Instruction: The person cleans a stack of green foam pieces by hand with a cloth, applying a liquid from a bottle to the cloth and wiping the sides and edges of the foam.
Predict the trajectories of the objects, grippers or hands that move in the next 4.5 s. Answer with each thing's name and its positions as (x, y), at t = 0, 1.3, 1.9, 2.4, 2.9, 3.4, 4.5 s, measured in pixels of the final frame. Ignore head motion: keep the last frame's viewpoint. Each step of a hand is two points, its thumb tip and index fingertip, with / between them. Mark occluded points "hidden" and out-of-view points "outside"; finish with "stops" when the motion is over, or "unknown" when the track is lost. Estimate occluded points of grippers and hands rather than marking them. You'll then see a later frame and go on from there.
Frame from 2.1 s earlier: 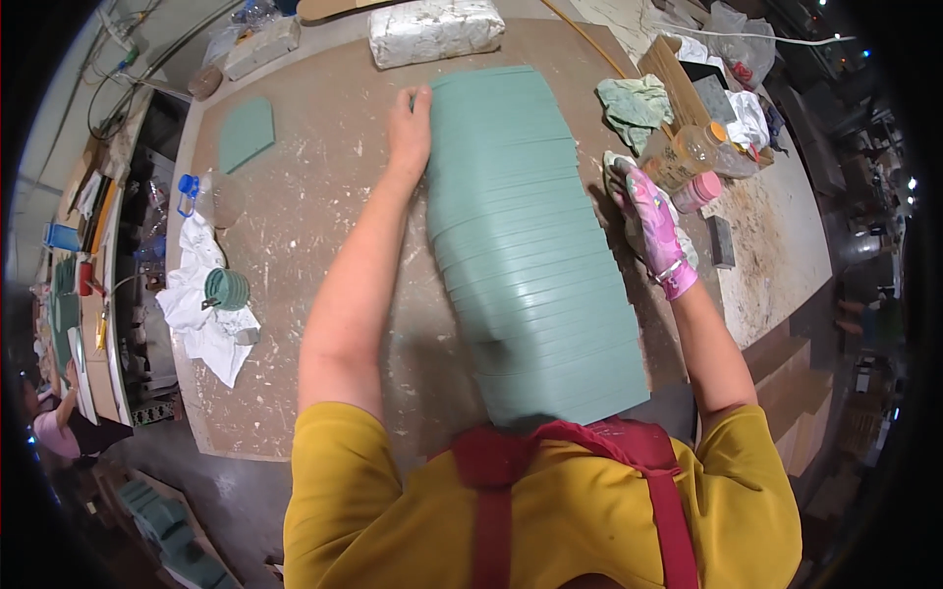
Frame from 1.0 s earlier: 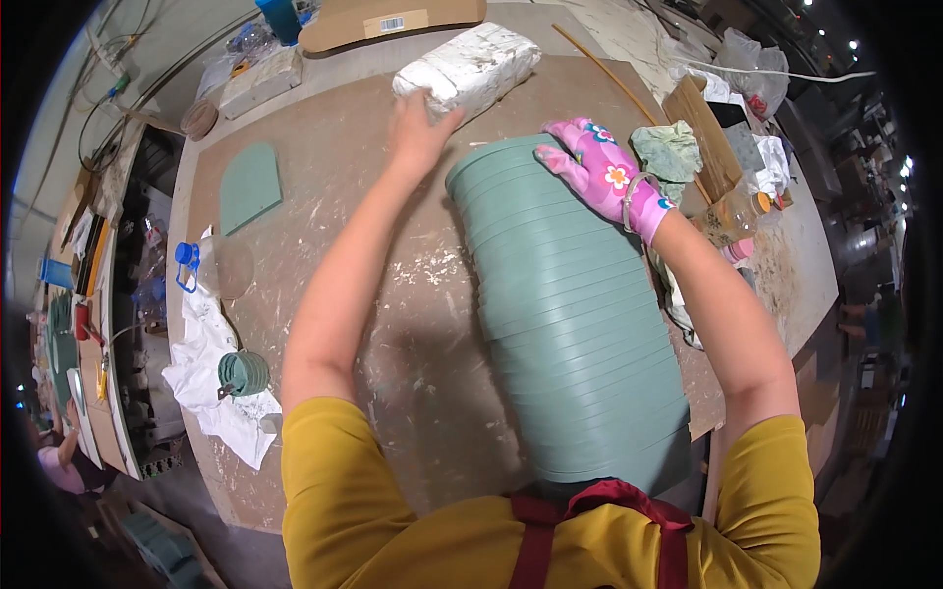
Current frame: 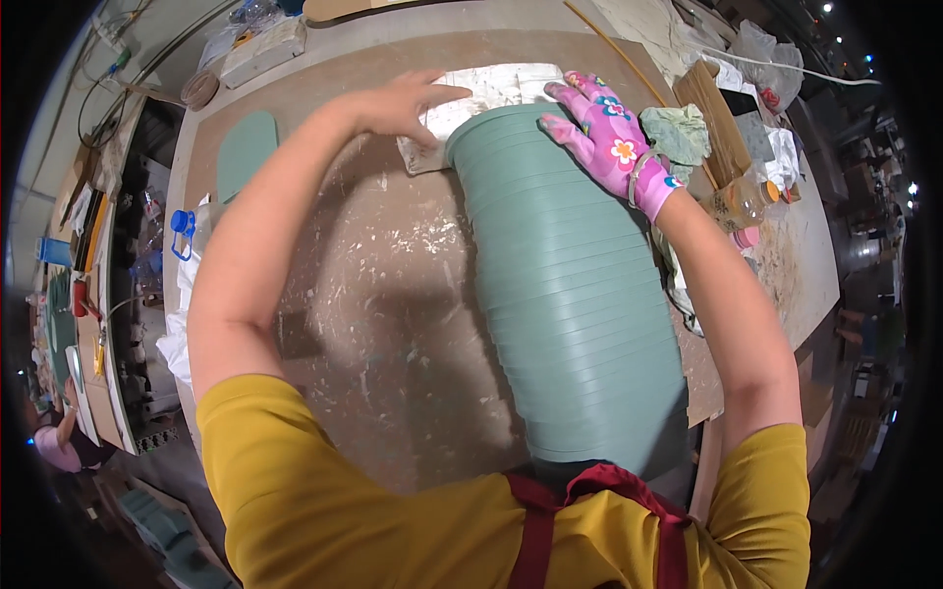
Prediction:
stack of green foam pieces: (572, 280) (566, 281) (556, 290) (537, 276) stops
stained white cloth: (679, 289) (679, 289) (679, 289) (679, 289) (669, 242) (712, 337) (811, 352)
left hand: (430, 135)/(465, 88) (493, 160)/(463, 126) (477, 419)/(462, 371) (488, 387)/(460, 336) (544, 460)/(532, 442) (692, 375)/(701, 344) (767, 327)/(786, 282)
right hand: (547, 123)/(557, 90) (617, 126)/(573, 135) (707, 388)/(664, 365) (694, 351)/(681, 308) (684, 262)/(687, 245) (768, 374)/(748, 362) (873, 345)/(876, 325)

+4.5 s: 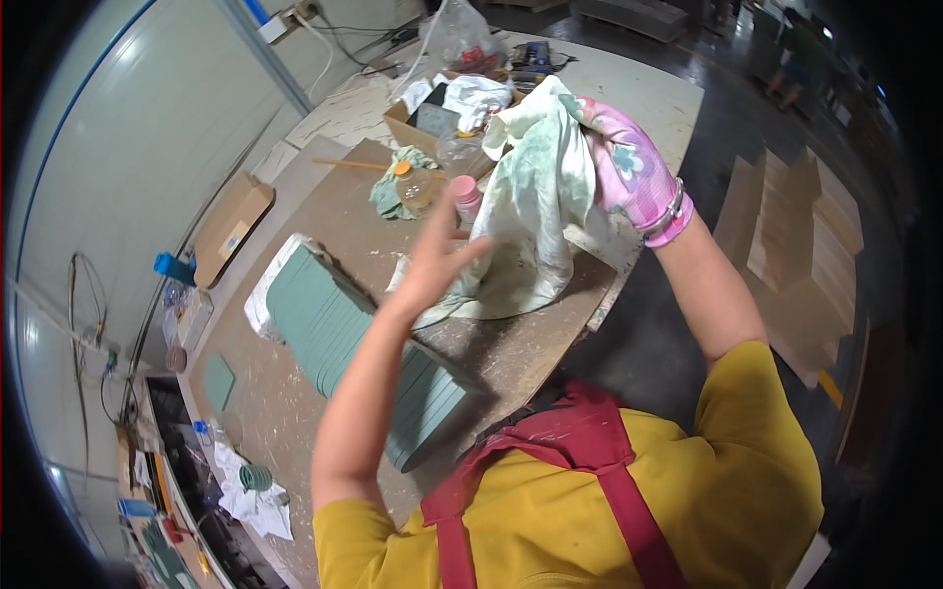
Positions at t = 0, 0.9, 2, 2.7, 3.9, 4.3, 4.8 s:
stained white cloth: (530, 206) (522, 271) (537, 260) (531, 232) (548, 288) (549, 284) (541, 285)
plastic bottle with orange cap: (421, 193) (421, 193) (431, 202) (454, 259) (462, 271) (469, 285) (458, 285)
left hand: (480, 241)/(467, 197) (447, 205)/(454, 207) (445, 207)/(395, 204) (480, 265)/(472, 221) (484, 275)/(493, 252) (487, 286)/(497, 261) (472, 287)/(486, 263)
right hand: (583, 104)/(551, 96) (539, 202)/(523, 195) (561, 246)/(534, 253) (548, 219)/(525, 221) (569, 267)/(547, 271) (572, 264)/(549, 267) (562, 263)/(535, 263)

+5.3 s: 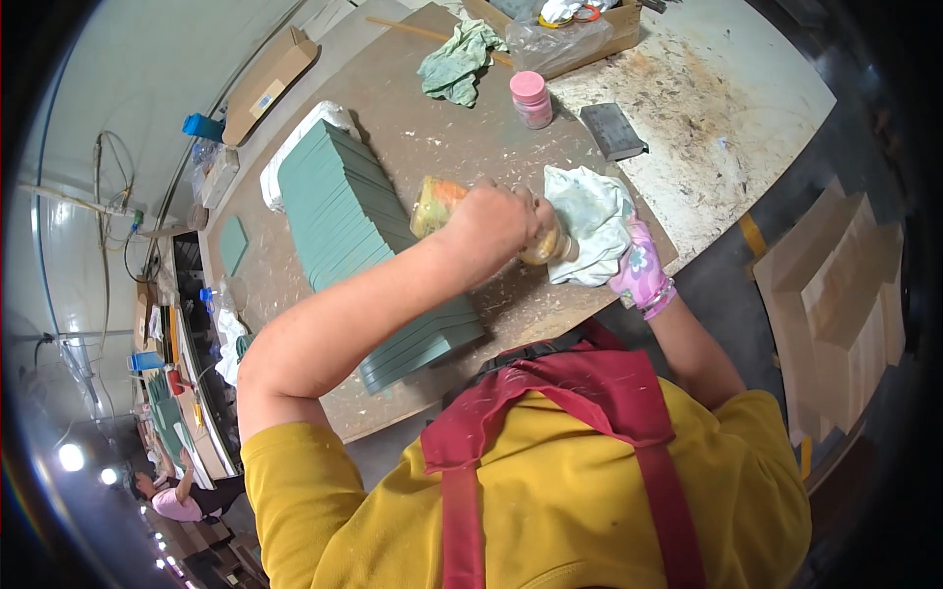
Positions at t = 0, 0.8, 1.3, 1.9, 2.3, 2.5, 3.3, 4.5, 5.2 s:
stack of green foam pieces: (357, 243) (357, 243) (357, 243) (357, 243) (357, 243) (357, 243) (363, 244) (380, 217) (367, 223)
stained white cloth: (589, 224) (589, 228) (602, 220) (609, 165) (604, 161) (531, 106) (346, 343) (376, 360) (368, 350)
plastic bottle with orange cap: (491, 221) (500, 208) (480, 185) (471, 93) (446, 95) stops
left hand: (508, 229)/(533, 206) (523, 215)/(540, 192) (496, 189)/(513, 166) (483, 104)/(449, 76) (327, 165)/(293, 129) (377, 394)/(308, 350) (441, 356)/(381, 341) (502, 295)/(480, 272) (499, 307)/(465, 264)
right hand: (625, 209)/(590, 196) (619, 212)/(589, 196) (639, 202)/(602, 191) (650, 163)/(614, 155) (652, 150)/(618, 151) (577, 85)/(553, 71) (368, 344)/(344, 349) (399, 374)/(390, 373) (371, 350)/(364, 351)

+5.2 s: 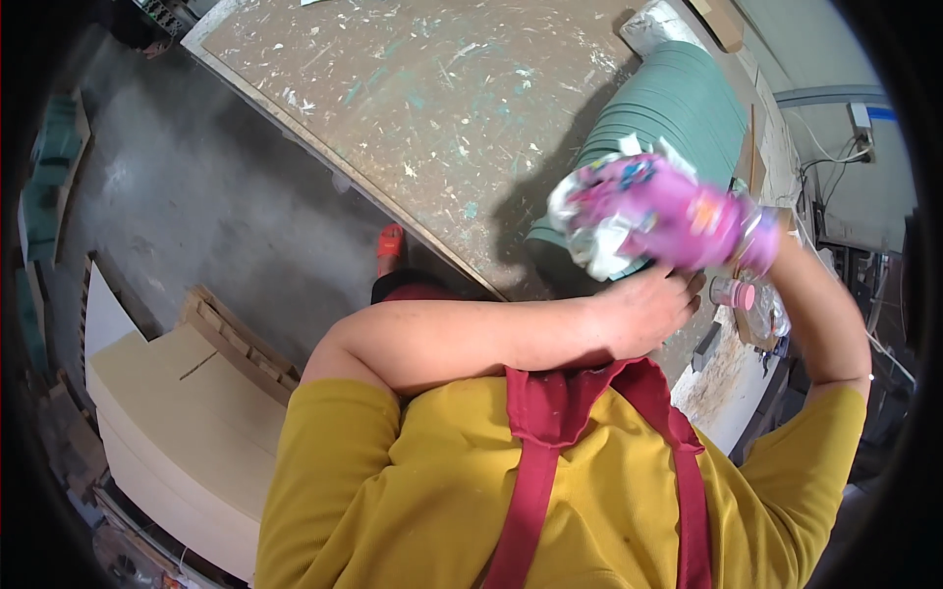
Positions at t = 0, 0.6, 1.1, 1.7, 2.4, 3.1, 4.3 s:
stack of green foam pieces: (656, 150) (659, 168) (648, 185) (659, 156) (667, 159) (657, 175) (675, 169)
stained white cloth: (601, 214) (535, 201) (643, 142) (547, 194) (544, 197) (653, 116) (653, 154)
left hand: (660, 352)/(682, 308) (652, 343)/(680, 309) (655, 345)/(687, 322) (654, 329)/(680, 312) (653, 330)/(681, 318) (639, 349)/(687, 335) (629, 185)/(640, 161)
right hand: (615, 228)/(583, 197) (529, 237)/(507, 221) (674, 129)/(657, 117) (557, 235)/(537, 218) (549, 222)/(538, 209) (677, 146)/(661, 117) (609, 307)/(666, 239)

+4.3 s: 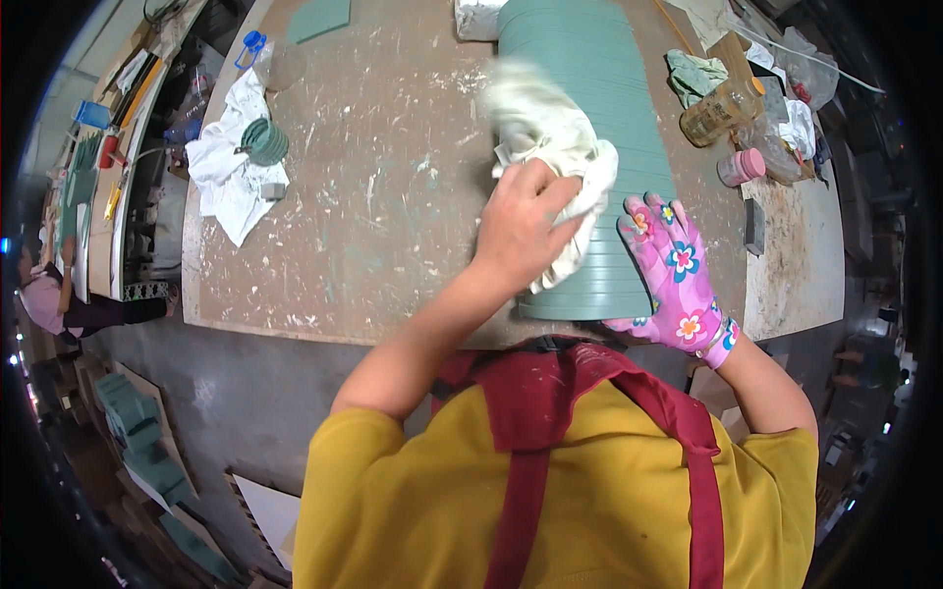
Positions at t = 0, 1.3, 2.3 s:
stained white cloth: (557, 162) (488, 157) (579, 79)
left hand: (559, 207)/(551, 181) (498, 161)/(487, 137) (578, 110)/(570, 88)
right hand: (613, 317)/(624, 223) (606, 227)/(633, 156) (602, 232)/(633, 151)

